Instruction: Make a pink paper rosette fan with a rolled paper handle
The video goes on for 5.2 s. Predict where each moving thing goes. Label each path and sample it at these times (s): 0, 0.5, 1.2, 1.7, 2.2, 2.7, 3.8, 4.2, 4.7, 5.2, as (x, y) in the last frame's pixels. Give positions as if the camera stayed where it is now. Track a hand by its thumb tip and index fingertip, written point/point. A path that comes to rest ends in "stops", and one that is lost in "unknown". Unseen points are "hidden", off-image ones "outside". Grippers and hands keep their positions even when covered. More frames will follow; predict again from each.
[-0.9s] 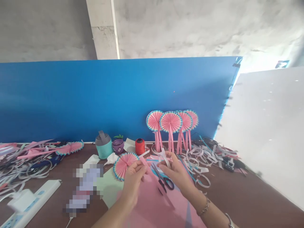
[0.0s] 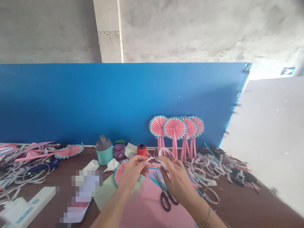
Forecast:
pink paper handle strip: (153, 164) (155, 166) (157, 170) (158, 170) (158, 170) (158, 171) (160, 162) (159, 165) (159, 166) (163, 164)
thin roll of double-sided tape: (166, 158) (168, 175) (169, 192) (170, 192) (169, 192) (169, 192) hidden hidden hidden hidden
left hand: (147, 161)/(147, 160) (148, 166)/(150, 164) (152, 174)/(156, 173) (152, 176)/(158, 170) (152, 176)/(159, 170) (153, 171)/(158, 170) (143, 161)/(149, 157) (144, 165)/(150, 162) (146, 168)/(151, 165) (149, 171)/(154, 170)
right hand: (164, 167)/(157, 160) (165, 168)/(165, 175) (161, 176)/(164, 182) (162, 176)/(163, 182) (162, 176)/(164, 183) (162, 177)/(161, 182) (171, 168)/(166, 164) (171, 167)/(165, 163) (170, 166)/(165, 166) (170, 166)/(168, 172)

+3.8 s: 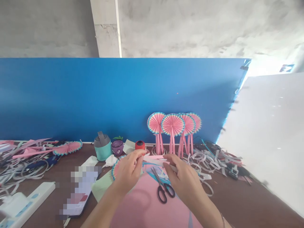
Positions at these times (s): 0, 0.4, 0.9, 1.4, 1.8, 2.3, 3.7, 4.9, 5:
pink paper handle strip: (157, 158) (156, 160) (156, 161) (160, 160) (152, 163) (148, 169) (146, 185) (144, 194) (148, 196)
thin roll of double-sided tape: hidden hidden hidden hidden hidden (162, 190) (152, 198) stops
left hand: (141, 157)/(146, 153) (141, 161)/(147, 157) (143, 163)/(148, 160) (146, 166)/(151, 165) (143, 163)/(144, 154) (147, 159)/(151, 160) (137, 149)/(141, 156) (140, 155)/(135, 174) (138, 155)/(136, 175)
right hand: (167, 163)/(163, 159) (168, 162)/(162, 158) (167, 161)/(162, 161) (167, 161)/(164, 167) (164, 164)/(163, 170) (156, 166)/(160, 175) (151, 171)/(153, 181) (141, 177)/(148, 189) (142, 178)/(148, 189)

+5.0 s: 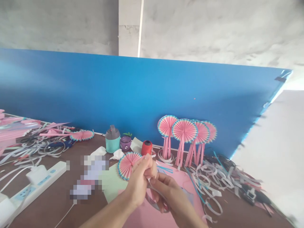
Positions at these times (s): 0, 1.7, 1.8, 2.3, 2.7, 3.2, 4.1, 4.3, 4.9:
pink paper handle strip: (156, 196) (134, 165) (140, 170) (159, 193) (166, 186) (174, 189) stops
left hand: (150, 154)/(145, 173) (100, 148)/(103, 173) (116, 141)/(118, 161) (149, 148)/(153, 161) (155, 156)/(153, 151) (156, 165)/(165, 167) (158, 166)/(161, 170) (156, 160)/(157, 165) (149, 150)/(148, 154)
right hand: (150, 177)/(154, 189) (165, 170)/(165, 153) (170, 170)/(166, 156) (156, 174)/(155, 187) (163, 166)/(163, 179) (167, 166)/(166, 178) (163, 169)/(165, 181) (163, 170)/(165, 180) (162, 173)/(164, 183)

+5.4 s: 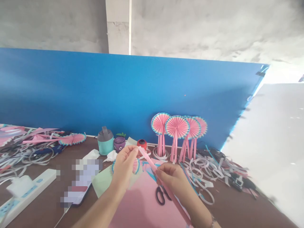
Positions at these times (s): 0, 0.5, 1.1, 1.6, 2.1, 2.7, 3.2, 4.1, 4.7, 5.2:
pink paper handle strip: (166, 187) (162, 184) (159, 181) (157, 185) (145, 176) (149, 186) (150, 186) (147, 193) stops
left hand: (138, 147)/(139, 152) (131, 142)/(132, 145) (137, 143)/(144, 143) (145, 148)/(149, 149) (148, 153)/(151, 159) (149, 155)/(155, 165) (144, 153)/(151, 164) (148, 152)/(151, 162) (147, 151)/(149, 162) (149, 155)/(150, 168)
right hand: (155, 171)/(158, 181) (156, 174)/(156, 181) (153, 168)/(154, 178) (151, 171)/(152, 180) (159, 161)/(155, 178) (151, 174)/(157, 183) (149, 174)/(153, 182) (145, 178)/(150, 186) (145, 177)/(148, 188) (144, 176)/(145, 187)

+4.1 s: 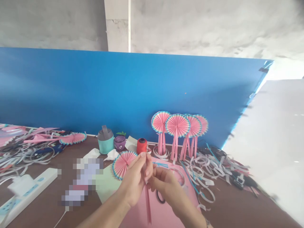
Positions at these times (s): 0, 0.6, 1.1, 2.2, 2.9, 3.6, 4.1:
pink paper handle strip: (147, 192) (146, 192) (148, 193) (150, 196) (159, 194) (162, 196) (170, 189)
left hand: (148, 151)/(151, 161) (146, 150)/(149, 161) (149, 154)/(150, 167) (145, 150)/(152, 153) (158, 158)/(162, 164) (144, 150)/(151, 158) (145, 149)/(145, 154)
right hand: (145, 177)/(150, 185) (144, 176)/(148, 187) (144, 175)/(145, 186) (145, 175)/(152, 188) (151, 165)/(151, 182) (151, 177)/(148, 181) (157, 173)/(156, 180)

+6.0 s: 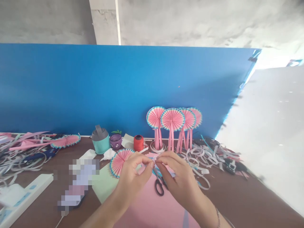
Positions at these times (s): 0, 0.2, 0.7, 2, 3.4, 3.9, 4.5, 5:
pink paper handle strip: (154, 161) (155, 163) (156, 165) (157, 169) (149, 148) (155, 159) (176, 166) (181, 168)
left hand: (152, 162)/(154, 170) (152, 164)/(154, 171) (153, 168)/(155, 173) (153, 169)/(157, 176) (137, 147)/(137, 151) (143, 151)/(145, 158) (120, 161)/(122, 162) (122, 160)/(125, 163)
right hand: (162, 162)/(155, 167) (161, 163)/(155, 168) (161, 165)/(156, 173) (162, 168)/(158, 179) (190, 144)/(192, 153) (156, 161)/(154, 157) (164, 156)/(160, 158) (161, 159)/(157, 161)

